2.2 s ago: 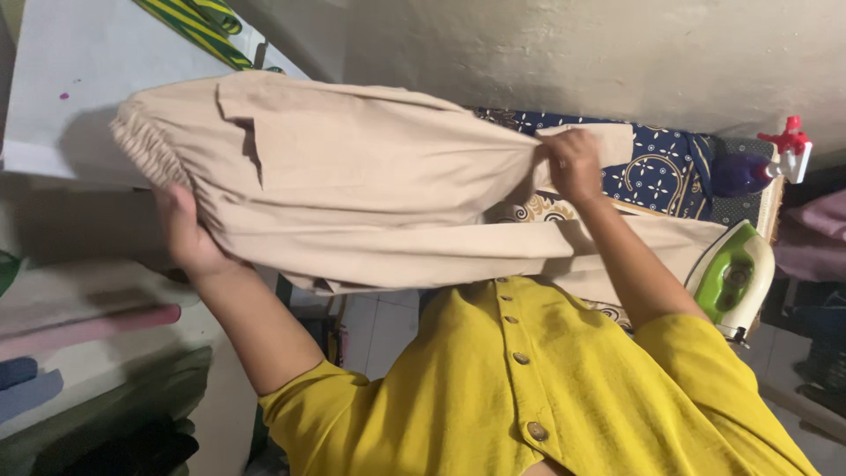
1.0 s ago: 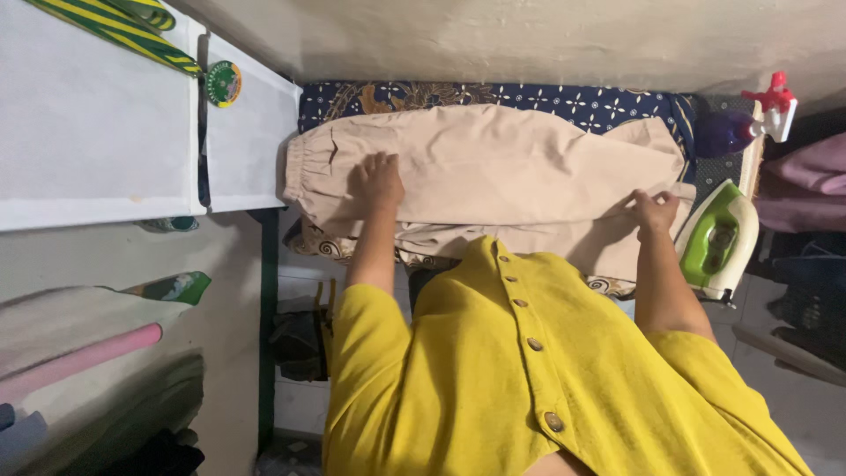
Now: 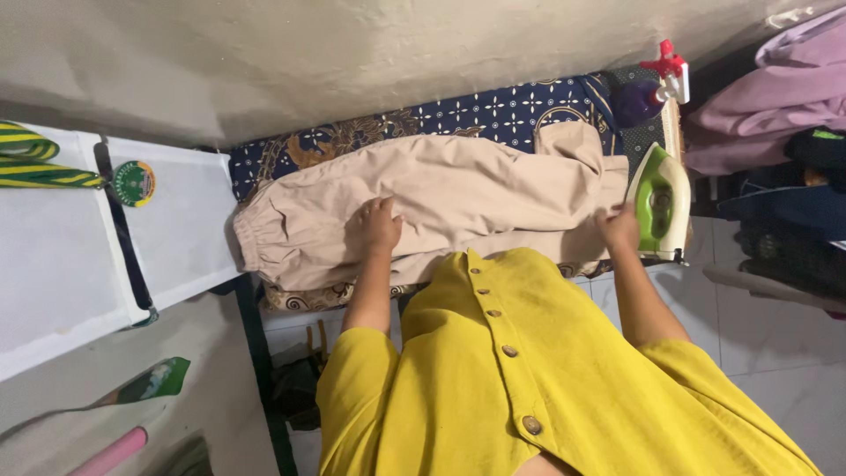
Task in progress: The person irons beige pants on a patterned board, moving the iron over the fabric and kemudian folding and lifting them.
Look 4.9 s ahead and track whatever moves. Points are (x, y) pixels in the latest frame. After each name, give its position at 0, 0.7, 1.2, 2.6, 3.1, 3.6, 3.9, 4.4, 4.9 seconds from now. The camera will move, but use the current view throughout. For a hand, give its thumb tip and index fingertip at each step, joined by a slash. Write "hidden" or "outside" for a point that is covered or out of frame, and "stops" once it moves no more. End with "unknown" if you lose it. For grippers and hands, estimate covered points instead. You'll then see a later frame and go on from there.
beige pants: (436, 205) (431, 201) (467, 192) (423, 204) (442, 182) (446, 174) (448, 168) (438, 170) (434, 174)
left hand: (402, 218)/(391, 198) (369, 218)/(362, 202) (262, 240)/(229, 235) (200, 189)/(172, 167) (374, 220)/(375, 207) (376, 222)/(380, 219) (347, 230)/(352, 227) (334, 232)/(339, 227) (336, 233)/(342, 229)
right hand: (597, 209)/(617, 205) (605, 153)/(625, 137) (752, 111)/(748, 108) (707, 129)/(710, 122) (667, 158)/(659, 154) (640, 190)/(636, 190) (628, 200)/(619, 192) (591, 214)/(594, 205) (573, 226)/(587, 219)

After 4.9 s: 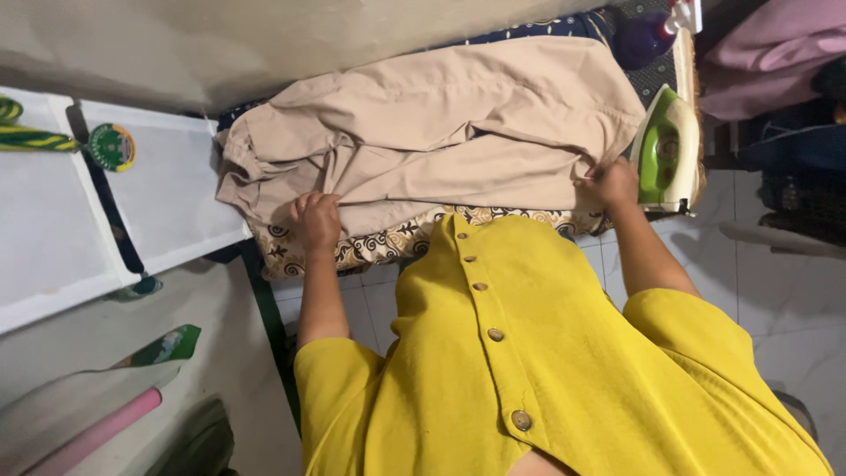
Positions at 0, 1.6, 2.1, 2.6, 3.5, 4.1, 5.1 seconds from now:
beige pants: (430, 136) (465, 154) (497, 165) (499, 168) (501, 168) (511, 168) (484, 118)
left hand: (333, 203)/(339, 198) (158, 163)/(149, 162) (278, 166)/(279, 162) (355, 152)/(356, 144) (376, 147)/(375, 147) (369, 113)/(372, 101) (204, 168)/(209, 154)

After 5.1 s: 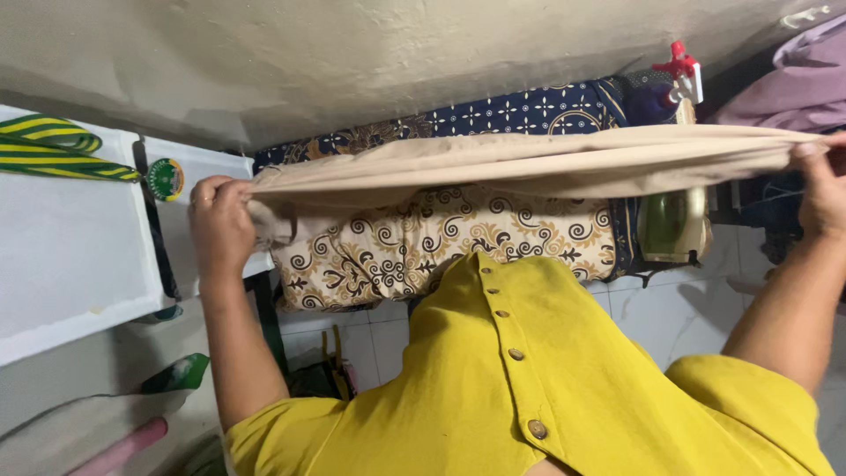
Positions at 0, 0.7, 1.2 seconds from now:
beige pants: (502, 163) (371, 205) (332, 212)
left hand: (238, 199)/(244, 186) (148, 222)/(148, 203) (129, 225)/(127, 205)
right hand: (787, 151)/(800, 146) (626, 236)/(628, 225) (575, 267)/(575, 238)

